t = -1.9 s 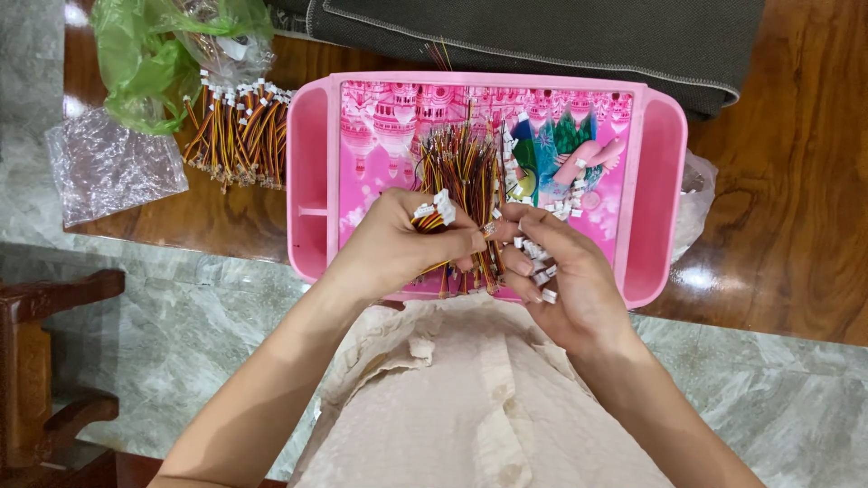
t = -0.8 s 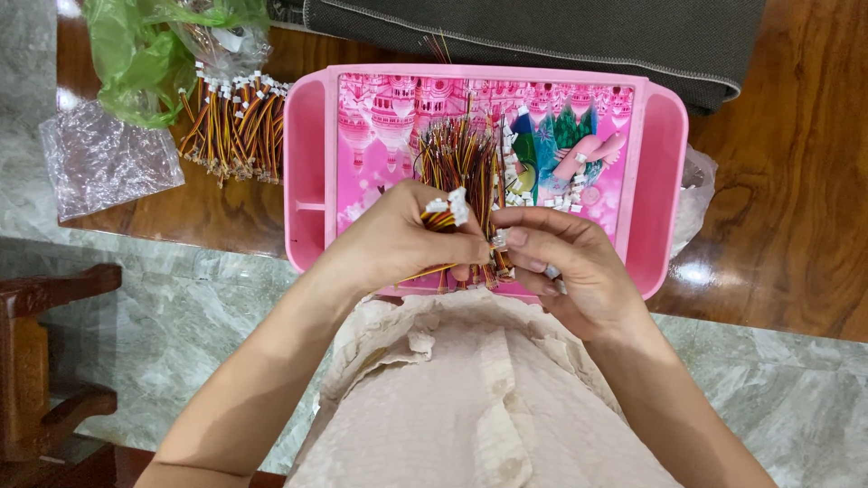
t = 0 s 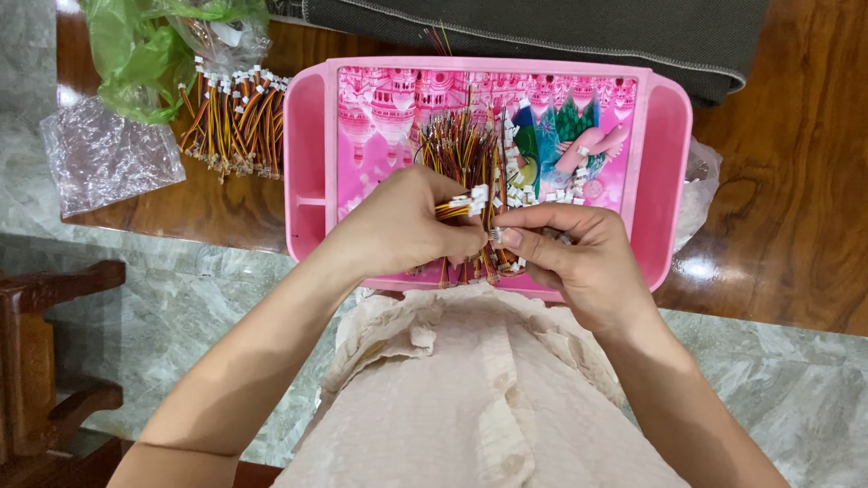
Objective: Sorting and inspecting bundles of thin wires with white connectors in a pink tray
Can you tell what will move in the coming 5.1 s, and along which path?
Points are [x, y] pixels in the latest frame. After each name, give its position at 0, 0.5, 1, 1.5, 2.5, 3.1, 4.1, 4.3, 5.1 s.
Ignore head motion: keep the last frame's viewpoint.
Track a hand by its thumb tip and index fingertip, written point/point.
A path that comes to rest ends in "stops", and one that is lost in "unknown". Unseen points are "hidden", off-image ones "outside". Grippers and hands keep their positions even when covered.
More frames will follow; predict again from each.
bundle of wires with white connectors: [458, 206] [448, 211] [445, 212] [459, 215] [470, 212] [449, 206] [442, 199] [458, 214] [465, 193]
handful of small white connectors: [553, 237] [551, 237] [542, 236] [533, 237] [531, 231] hidden [554, 296] hidden hidden
red, yellow and black wire lead: hidden hidden hidden hidden hidden hidden [490, 215] [501, 202] [462, 267]
left hand: [477, 249]/[476, 243] [469, 230]/[477, 235] [476, 234]/[480, 244] [469, 233]/[481, 228] [468, 226]/[475, 217] [466, 213]/[461, 208] [495, 227]/[490, 231] [509, 246]/[495, 242] [518, 222]/[511, 228]
right hand: [506, 241]/[502, 221] [499, 226]/[498, 210] [495, 226]/[493, 210] [487, 226]/[487, 211] [490, 222]/[489, 211] [480, 281]/[495, 281] [507, 249]/[503, 269] [504, 251]/[500, 261] [531, 197]/[516, 187]

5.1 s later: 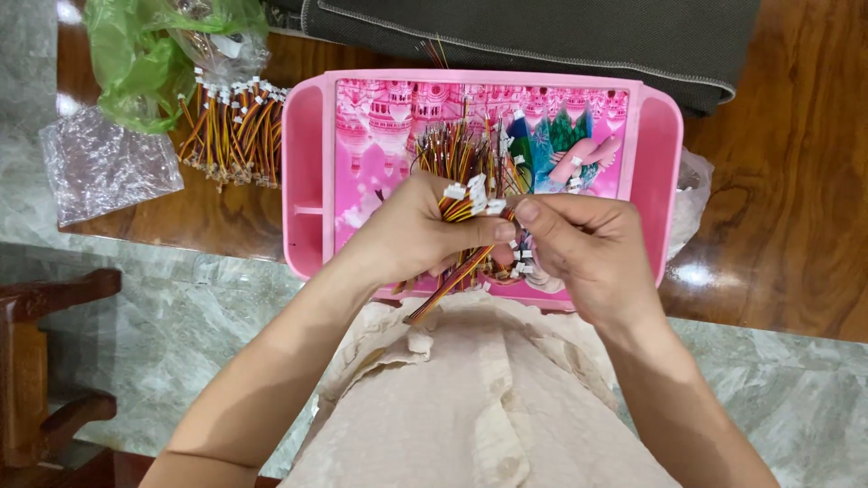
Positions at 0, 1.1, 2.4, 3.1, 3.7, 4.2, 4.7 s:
bundle of wires with white connectors: [461, 203] [457, 225] [459, 222] [476, 229] [468, 224] [447, 208] [463, 217]
handful of small white connectors: hidden [539, 264] [552, 251] [554, 251] [544, 250] stops
red, yellow and black wire lead: [458, 275] [433, 280] [419, 271] hidden hidden [483, 248] [482, 247]
left hand: [513, 231]/[506, 237] [502, 268]/[501, 261] [488, 271]/[483, 271] [491, 264]/[487, 264] [475, 244]/[477, 257] [473, 236]/[472, 242] [483, 245]/[480, 243]
right hand: [526, 207]/[511, 197] [513, 231]/[503, 225] [512, 253]/[503, 236] [505, 250]/[503, 237] [499, 245]/[499, 232] stops

